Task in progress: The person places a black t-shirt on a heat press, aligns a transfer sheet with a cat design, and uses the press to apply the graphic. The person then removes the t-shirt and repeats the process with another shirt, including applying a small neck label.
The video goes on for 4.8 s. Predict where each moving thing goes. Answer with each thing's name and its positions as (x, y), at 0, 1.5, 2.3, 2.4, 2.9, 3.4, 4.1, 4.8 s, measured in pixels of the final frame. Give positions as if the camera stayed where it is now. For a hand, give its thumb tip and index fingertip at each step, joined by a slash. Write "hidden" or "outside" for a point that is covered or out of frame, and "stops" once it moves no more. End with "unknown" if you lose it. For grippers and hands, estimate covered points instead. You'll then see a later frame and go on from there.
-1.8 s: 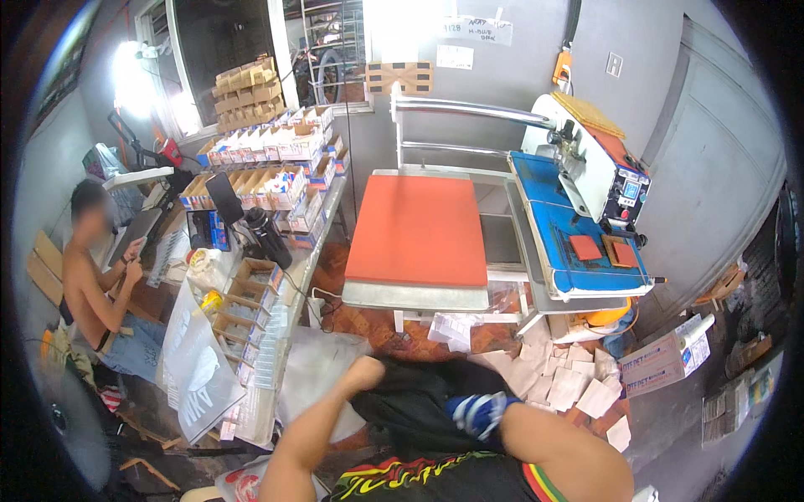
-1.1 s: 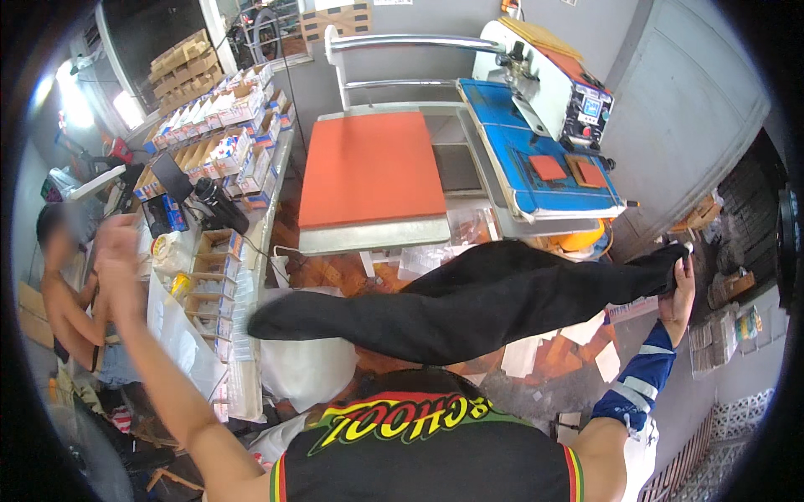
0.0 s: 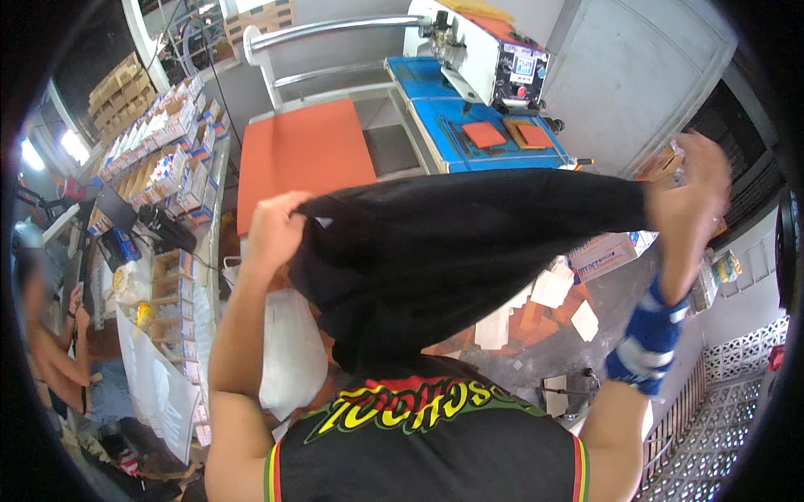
black t-shirt: (440, 251) (318, 319) (379, 326) (385, 318) (527, 303) (714, 224) (399, 328) (305, 201)
left hand: (304, 216)/(313, 200) (194, 420)/(176, 415) (224, 335)/(221, 323) (238, 309)/(238, 299) (457, 165)/(461, 155) (568, 187)/(562, 181) (272, 349)/(271, 337) (137, 170)/(137, 178)
right hand: (646, 161)/(661, 156) (467, 159)/(458, 147) (536, 304)/(533, 300) (568, 331)/(564, 324) (669, 365)/(672, 357) (673, 383)/(676, 378) (521, 302)/(521, 299) (457, 70)/(460, 71)

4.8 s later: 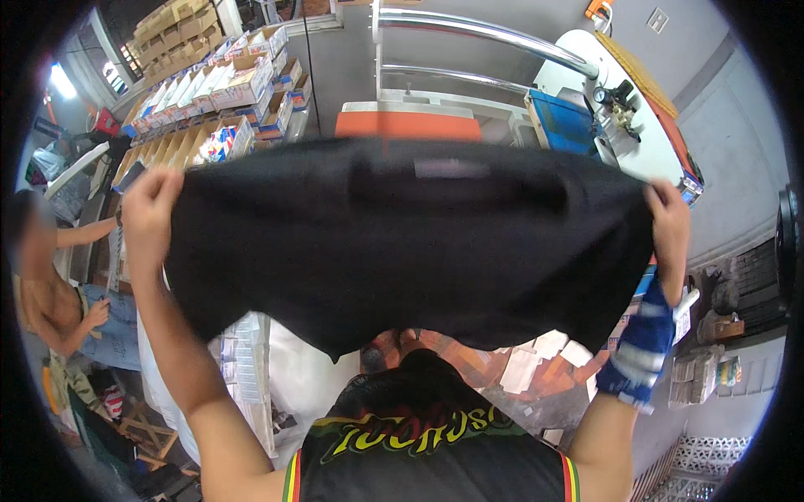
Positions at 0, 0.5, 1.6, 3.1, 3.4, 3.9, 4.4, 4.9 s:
black t-shirt: (408, 245) (401, 229) (407, 208) (406, 220) (411, 216) (413, 217) (409, 218) (402, 221)
left hand: (181, 175)/(181, 182) (301, 110)/(300, 117) (339, 273)/(327, 246) (279, 351)/(277, 355) (287, 316)/(285, 315) (277, 273)/(282, 275) (277, 278)/(279, 275) (288, 282)/(292, 280)
right hand: (644, 190)/(642, 187) (515, 124)/(518, 131) (460, 270)/(471, 243) (539, 347)/(537, 345) (518, 336)/(522, 336) (528, 280)/(524, 283) (530, 282)/(530, 282) (539, 280)/(529, 276)

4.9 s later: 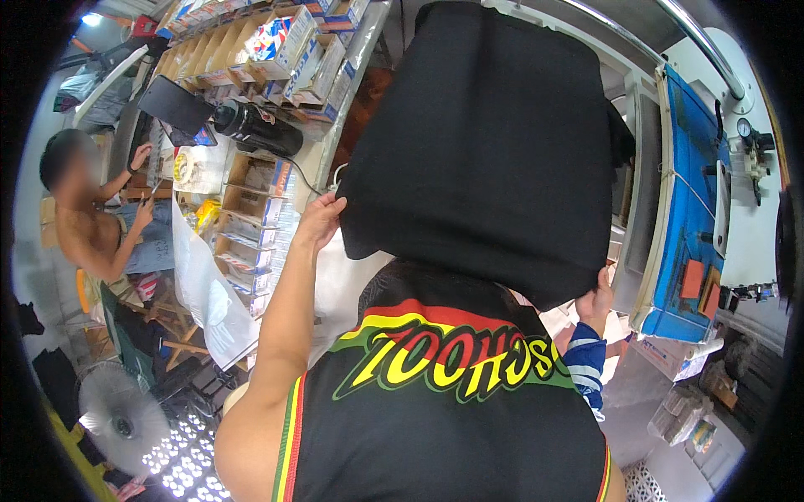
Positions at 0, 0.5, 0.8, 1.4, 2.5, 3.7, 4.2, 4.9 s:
black t-shirt: (484, 151) (491, 152) (489, 154) (493, 146) (501, 140) (486, 146) stops
left hand: (340, 196)/(345, 193) (334, 195)/(339, 194) (372, 190)/(385, 195) (373, 115)/(402, 127) (493, 18)/(503, 14) (399, 34)/(402, 36) (347, 56)/(362, 53) (367, 57)/(382, 64)
right hand: (605, 267)/(596, 257) (596, 269)/(593, 266) (555, 253)/(544, 250) (593, 179)/(571, 189) (605, 156)/(596, 157) (627, 138)/(614, 126) (625, 144)/(609, 139) (619, 145)/(605, 140)

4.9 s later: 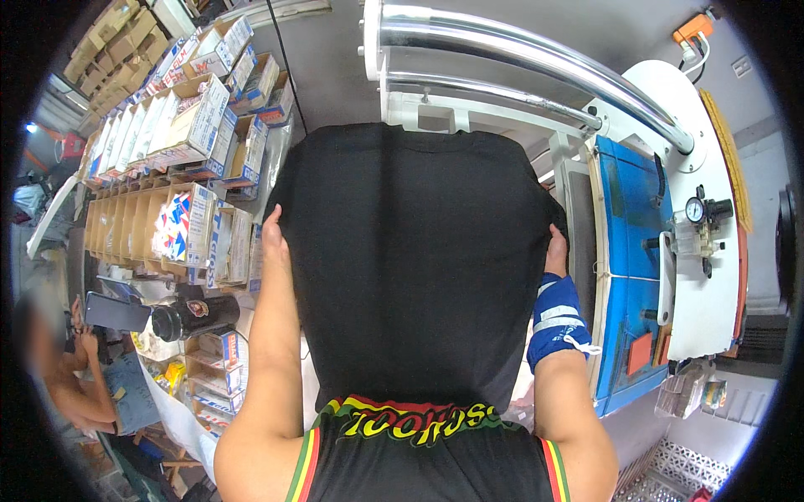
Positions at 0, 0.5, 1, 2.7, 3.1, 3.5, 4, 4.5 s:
black t-shirt: (415, 260) (424, 267) (419, 278) (423, 280) (421, 277) (419, 265) stops
left hand: (278, 202)/(295, 202) (298, 309)/(310, 308) (283, 347)/(292, 348) (326, 356)/(316, 345) (307, 337)/(304, 330) (388, 150)/(397, 142) (397, 131)/(397, 128) (378, 152)/(376, 145)
right hand: (551, 221)/(536, 217) (540, 314)/(526, 309) (537, 349)/(523, 345) (513, 340)/(524, 331) (438, 232)/(451, 212) (419, 234)/(431, 204) (422, 233)/(433, 202) (464, 169)/(480, 157)

